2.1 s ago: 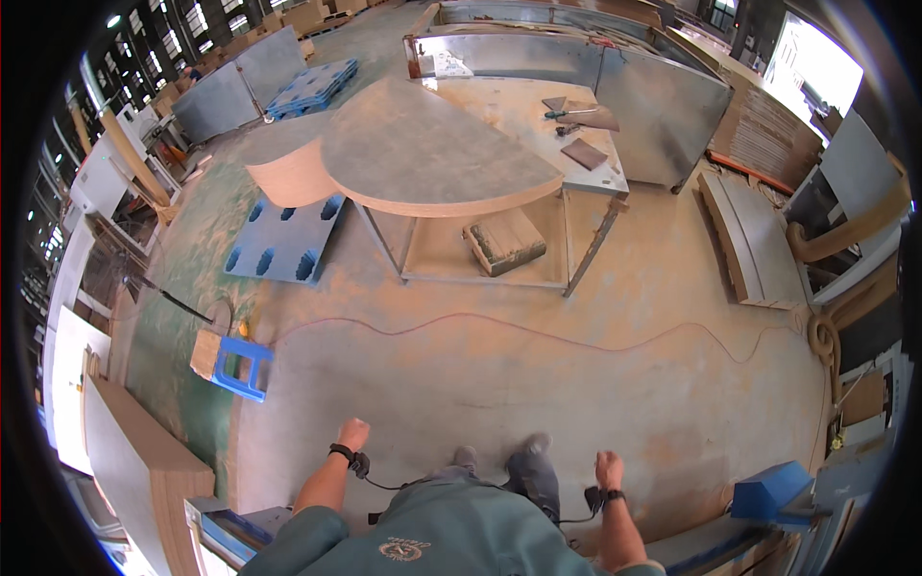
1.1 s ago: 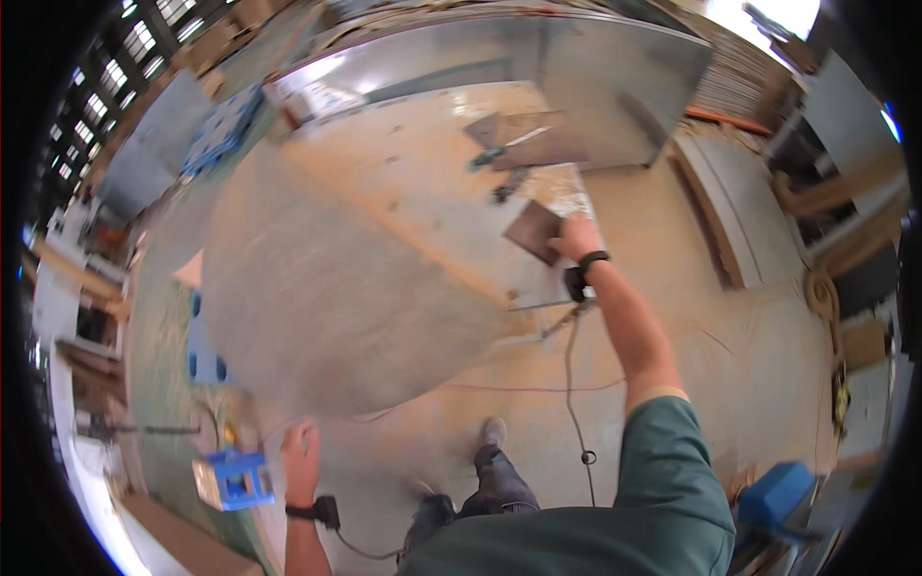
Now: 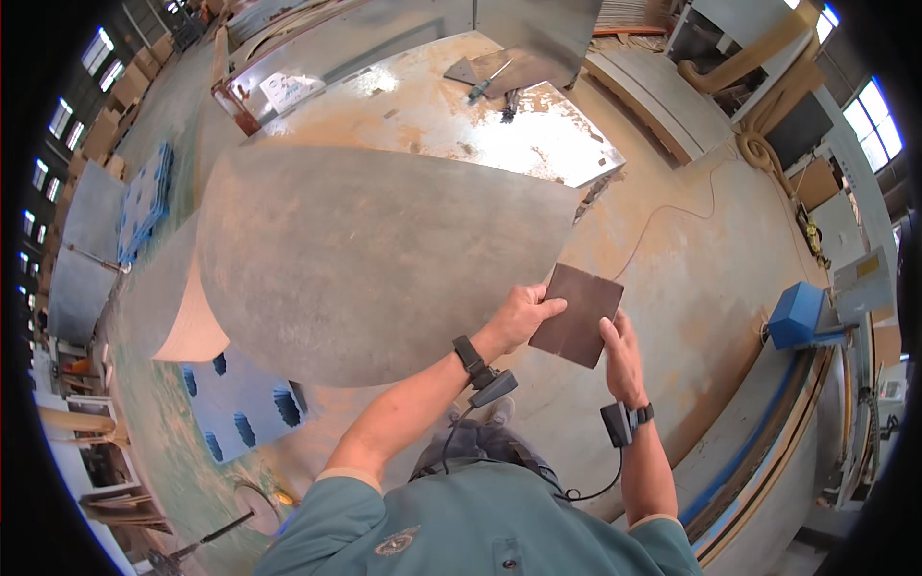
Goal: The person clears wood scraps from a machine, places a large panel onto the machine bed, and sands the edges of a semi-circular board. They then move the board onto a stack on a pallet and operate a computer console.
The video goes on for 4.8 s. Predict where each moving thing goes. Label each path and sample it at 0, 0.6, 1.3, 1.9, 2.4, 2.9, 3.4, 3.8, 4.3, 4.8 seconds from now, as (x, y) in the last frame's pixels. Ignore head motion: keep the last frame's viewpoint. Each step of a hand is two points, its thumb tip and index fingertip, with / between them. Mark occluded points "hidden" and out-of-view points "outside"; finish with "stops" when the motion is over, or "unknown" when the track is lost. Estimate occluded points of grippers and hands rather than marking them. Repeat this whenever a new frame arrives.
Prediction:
brown square sanding pad: (578, 314) (569, 248) (566, 246) (562, 256) (553, 275) (536, 289) (480, 347) (577, 213) (553, 271) (542, 314)
left hand: (564, 300)/(570, 303) (421, 270)/(405, 236) unknown
right hand: (605, 321)/(607, 305) (567, 240)/(566, 229) (558, 237)/(570, 234) (537, 264)/(556, 250) (536, 272)/(556, 259) (525, 293)/(544, 279) (466, 341)/(499, 335) (573, 214)/(574, 208) (550, 275)/(564, 260) (574, 296)/(554, 293)

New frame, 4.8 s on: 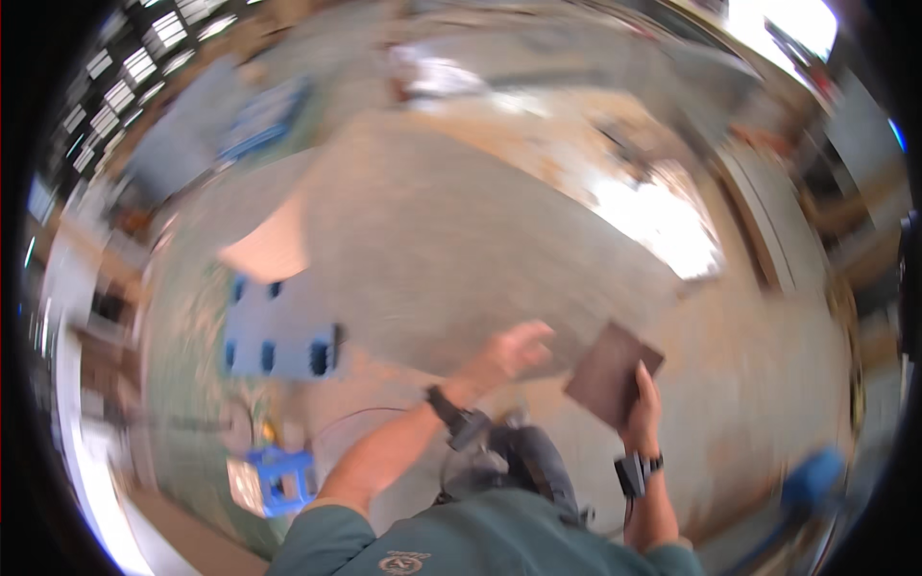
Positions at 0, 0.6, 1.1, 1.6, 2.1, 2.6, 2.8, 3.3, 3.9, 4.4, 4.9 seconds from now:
brown square sanding pad: (612, 374) (420, 391) (532, 371) (471, 373) (386, 346) (353, 321) (347, 319) (332, 295) (314, 211) (320, 183) (331, 165)
left hand: (540, 355)/(544, 334) (427, 398)/(427, 387) (558, 365)/(531, 371) (500, 370)/(475, 372) (407, 353)/(392, 347) (366, 328)/(361, 322) (356, 326)/(352, 319) (341, 303)/(337, 294) (317, 227)/(322, 221) (317, 191)/(326, 194) (325, 175)/(334, 170)
right hand: (643, 371)/(626, 362) (562, 283)/(566, 263) (606, 233)/(618, 220) (608, 232)/(620, 215) (627, 231)/(635, 216) (639, 233)/(647, 218) (637, 236)/(648, 220) (447, 226)/(459, 200) (395, 250)/(411, 219) (386, 258)/(401, 224) (369, 248)/(402, 225)

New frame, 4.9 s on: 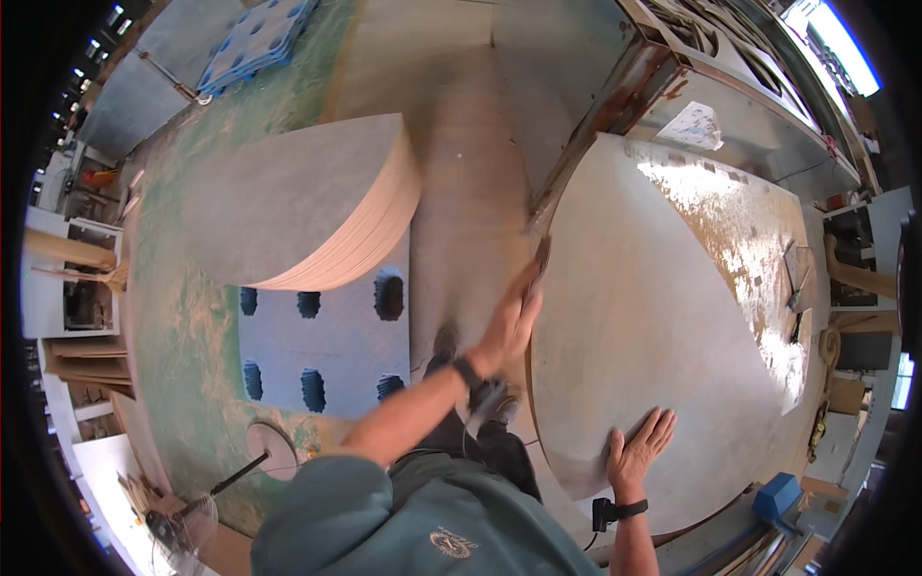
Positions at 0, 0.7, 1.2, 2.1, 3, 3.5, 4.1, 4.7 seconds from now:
brown square sanding pad: (540, 262) (603, 140) (567, 158) (595, 124) (689, 245) (687, 230) (728, 303) (763, 375)
left hand: (540, 294)/(539, 269) (599, 144)/(598, 146) (579, 171)/(559, 192) (608, 152)/(606, 141) (715, 272)/(706, 257) (720, 283)/(706, 263) (752, 348)/(742, 328) (780, 417)/(772, 402)
right hand: (617, 431)/(662, 411) (617, 433)/(661, 413) (617, 428)/(661, 409) (631, 506)/(651, 516) (617, 513)/(599, 509) (673, 512)/(660, 508) (680, 506)/(670, 500) (711, 482)/(706, 474)

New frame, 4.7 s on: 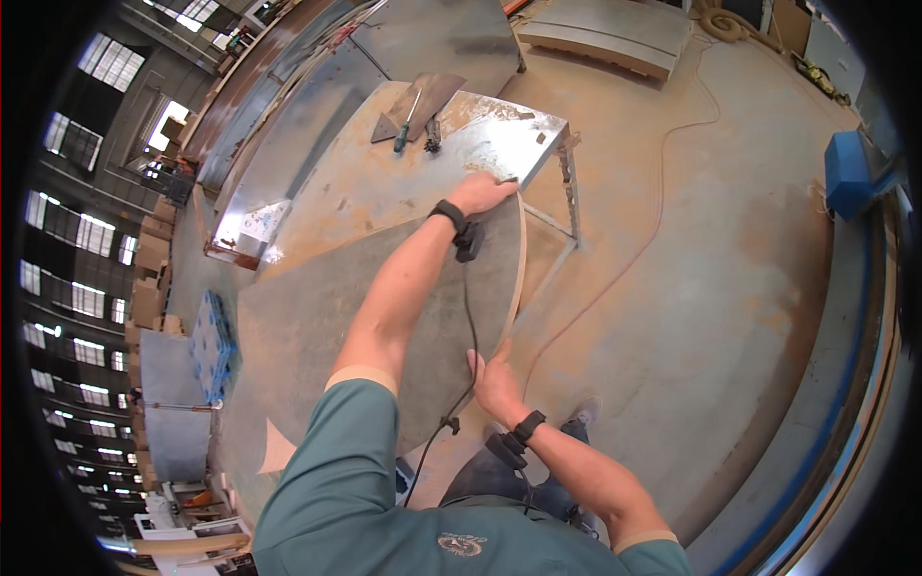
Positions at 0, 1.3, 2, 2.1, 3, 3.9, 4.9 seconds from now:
brown square sanding pad: (507, 183) (467, 167) stops
grey semi-circular board: (382, 338) (382, 338) (376, 339) (370, 328) (341, 339) (299, 390) (282, 463)
left hand: (512, 187)/(494, 195) (460, 221)/(446, 185) (293, 410)/(284, 414) (291, 408)/(286, 415) (273, 408)/(286, 410) (261, 448)/(271, 448) (270, 498)/(282, 497)
right hand: (473, 355)/(511, 343) (505, 340)/(526, 328) (528, 317)/(547, 332) (523, 310)/(548, 331) (503, 282)/(530, 295) (454, 329)/(472, 325) (400, 440)/(407, 425)

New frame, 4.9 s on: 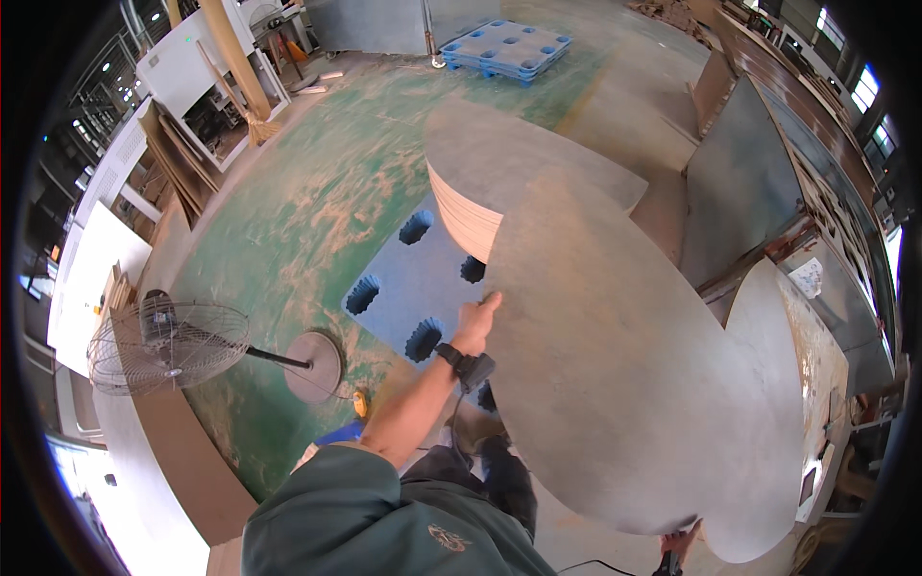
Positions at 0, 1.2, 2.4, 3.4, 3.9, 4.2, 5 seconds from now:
grey semi-circular board: (619, 360) (538, 262) (517, 190) (516, 182) (530, 163) stops
grey semi-circular board: (771, 389) (771, 389) (771, 389) (771, 389) (771, 389) (753, 402) (726, 418)
left hand: (501, 295)/(499, 307) (418, 234)/(419, 256) (409, 161)/(404, 177) (419, 158)/(420, 174) (689, 298)/(672, 311) (725, 341)/(711, 352) (697, 352)/(687, 354)
right hand: (693, 522)/(698, 516) (668, 392)/(664, 398) (607, 242)/(602, 265) (611, 232)/(609, 255) (637, 536)/(627, 519) (693, 556)/(684, 543) (678, 532)/(673, 522)

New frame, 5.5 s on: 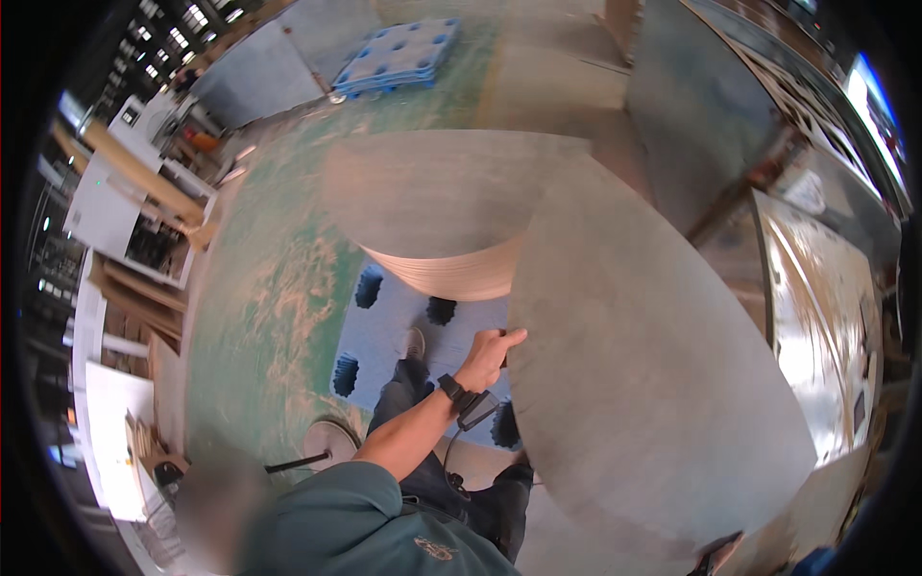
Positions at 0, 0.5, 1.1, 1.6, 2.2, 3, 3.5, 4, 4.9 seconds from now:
grey semi-circular board: (641, 367) (517, 334) (422, 256) (413, 211) (422, 198) (419, 184) (428, 166) (464, 158) (456, 159)
left hand: (524, 332)/(528, 336) (389, 321)/(398, 338) (331, 284)/(332, 298) (329, 237)/(330, 254) (332, 210)/(333, 224) (391, 257)/(409, 271) (400, 261)/(420, 274) (399, 273)/(411, 282) (398, 295)/(415, 307)
right hand: (748, 531)/(737, 517) (710, 478)/(700, 479) (612, 323)/(615, 342) (581, 246)/(584, 264) (584, 206)/(590, 233) (575, 217)/(583, 233) (546, 142)/(558, 130) (550, 146)/(555, 147) (554, 151)/(556, 147)

